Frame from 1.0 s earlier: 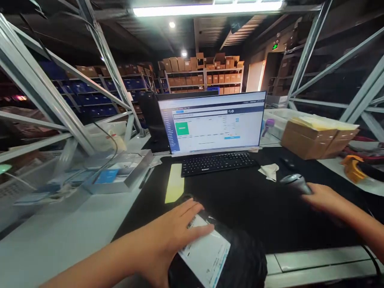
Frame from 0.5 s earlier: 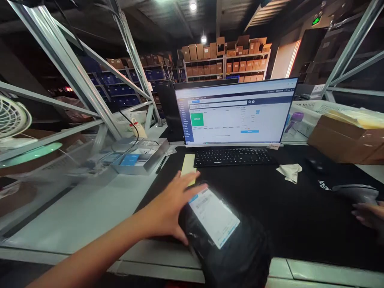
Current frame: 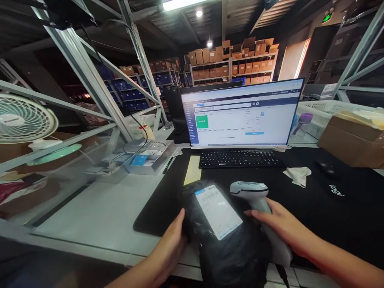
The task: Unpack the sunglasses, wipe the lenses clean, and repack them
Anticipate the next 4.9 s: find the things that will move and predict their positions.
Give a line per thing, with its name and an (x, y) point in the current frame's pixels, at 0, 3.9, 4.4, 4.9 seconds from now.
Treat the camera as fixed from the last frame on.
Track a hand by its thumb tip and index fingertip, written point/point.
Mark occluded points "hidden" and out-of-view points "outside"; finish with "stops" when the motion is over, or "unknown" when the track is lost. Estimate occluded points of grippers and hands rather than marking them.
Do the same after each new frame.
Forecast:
black plastic mailer bag: (223, 236) hidden (219, 197) (213, 204)
gray barcode scanner: (261, 210) (381, 205) stops
right hand: (249, 209)/(246, 205) (280, 167)/(283, 164) (287, 169)/(291, 166) (273, 161)/(268, 153)

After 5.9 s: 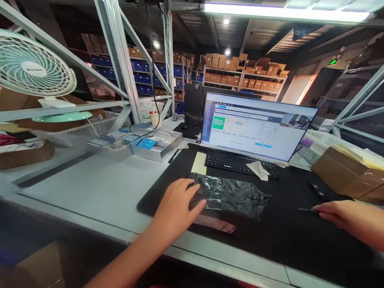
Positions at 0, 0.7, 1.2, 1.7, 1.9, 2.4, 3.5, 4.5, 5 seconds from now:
black plastic mailer bag: (228, 200) (217, 196) (215, 197) (233, 209) (230, 209) (215, 200) (221, 221) stops
black utility knife: (309, 210) (296, 197) (296, 197) (296, 197) (296, 197) (296, 197) (296, 197) (249, 188) (230, 185)
brown cardboard shipping box: hidden (232, 204) (222, 197) (216, 197) (215, 193) (211, 184) (213, 188) (217, 198) (215, 194)
left hand: (203, 199)/(201, 186) (228, 212)/(228, 218) (223, 227)/(215, 241) (209, 212)/(195, 207) (199, 223)/(187, 225) (178, 191)/(182, 183) (190, 192)/(191, 169) (226, 218)/(216, 203) (224, 213)/(212, 201)
right hand: (316, 213)/(317, 211) (236, 199)/(227, 183) (237, 169)/(235, 174) (198, 183)/(197, 174) (202, 165)/(201, 166) (224, 171)/(219, 165) (280, 197)/(277, 192) (207, 170)/(208, 174) (245, 187)/(242, 193)

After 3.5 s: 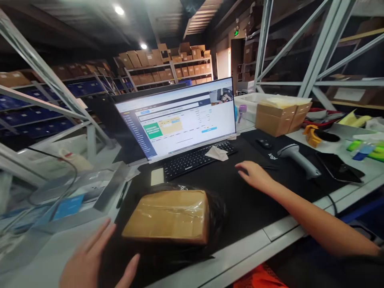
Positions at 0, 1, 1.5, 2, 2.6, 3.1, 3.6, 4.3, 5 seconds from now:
black plastic mailer bag: (186, 248) (186, 248) (186, 248) (186, 248) (186, 248) (186, 248) (186, 248) (186, 248) outside
black utility knife: (270, 167) (218, 191) (169, 213) (180, 201) (191, 189) (189, 183) (204, 176) (182, 210) (137, 284)
brown cardboard shipping box: (168, 218) (174, 228) (171, 225) (179, 219) (174, 229) (168, 234) (170, 226) (172, 237) (151, 224)
left hand: (137, 248)/(122, 220) (189, 249)/(172, 238) (186, 242)/(169, 238) (181, 242)/(169, 217) (184, 256)/(156, 240) outside/(161, 248) (171, 215)/(178, 188) (167, 197)/(173, 193) (122, 225)/(112, 216)
right hand: (240, 172)/(236, 169) (147, 205)/(154, 206) (199, 193)/(199, 201) unknown

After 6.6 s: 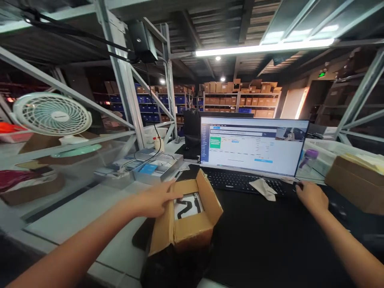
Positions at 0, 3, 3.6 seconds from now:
black plastic mailer bag: (177, 268) (200, 190) (236, 198)
black utility knife: (298, 185) (300, 194) (300, 194)
brown cardboard shipping box: (186, 216) (222, 214) (235, 240)
left hand: (157, 208)/(181, 197) (202, 204)/(194, 191) (209, 207)/(220, 178)
right hand: (297, 185)/(296, 186) (235, 237)/(232, 187) (244, 244)/(235, 207)

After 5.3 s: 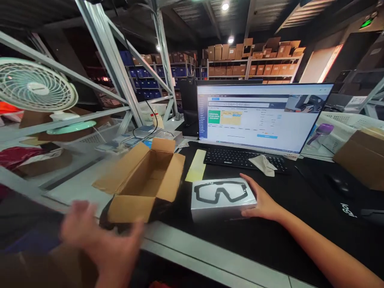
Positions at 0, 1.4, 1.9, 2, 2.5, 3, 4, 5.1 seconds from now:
box sleeve with sunglasses picture: (222, 198) (245, 189) (229, 184) (234, 182) (231, 176) (230, 179) (227, 191) (205, 177)
silver inner sunglasses box: hidden hidden hidden hidden hidden hidden (272, 194) (263, 187)
right hand: (243, 212)/(241, 174) (250, 192)/(238, 176) (259, 181)/(256, 170) (254, 188)/(258, 165) (261, 189)/(258, 163) (256, 176)/(260, 184) (275, 189)/(282, 201) (287, 192)/(293, 198)

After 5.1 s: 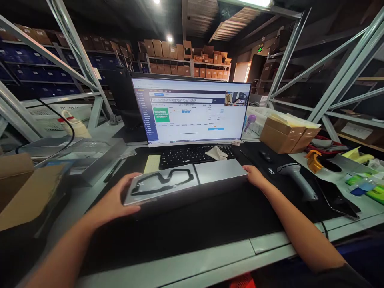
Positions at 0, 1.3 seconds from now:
box sleeve with sunglasses picture: (162, 186) (133, 176)
silver inner sunglasses box: (221, 176) (219, 186)
left hand: (138, 201)/(136, 175) (120, 194)/(127, 156)
right hand: (238, 173)/(242, 177) (237, 193)/(241, 173)

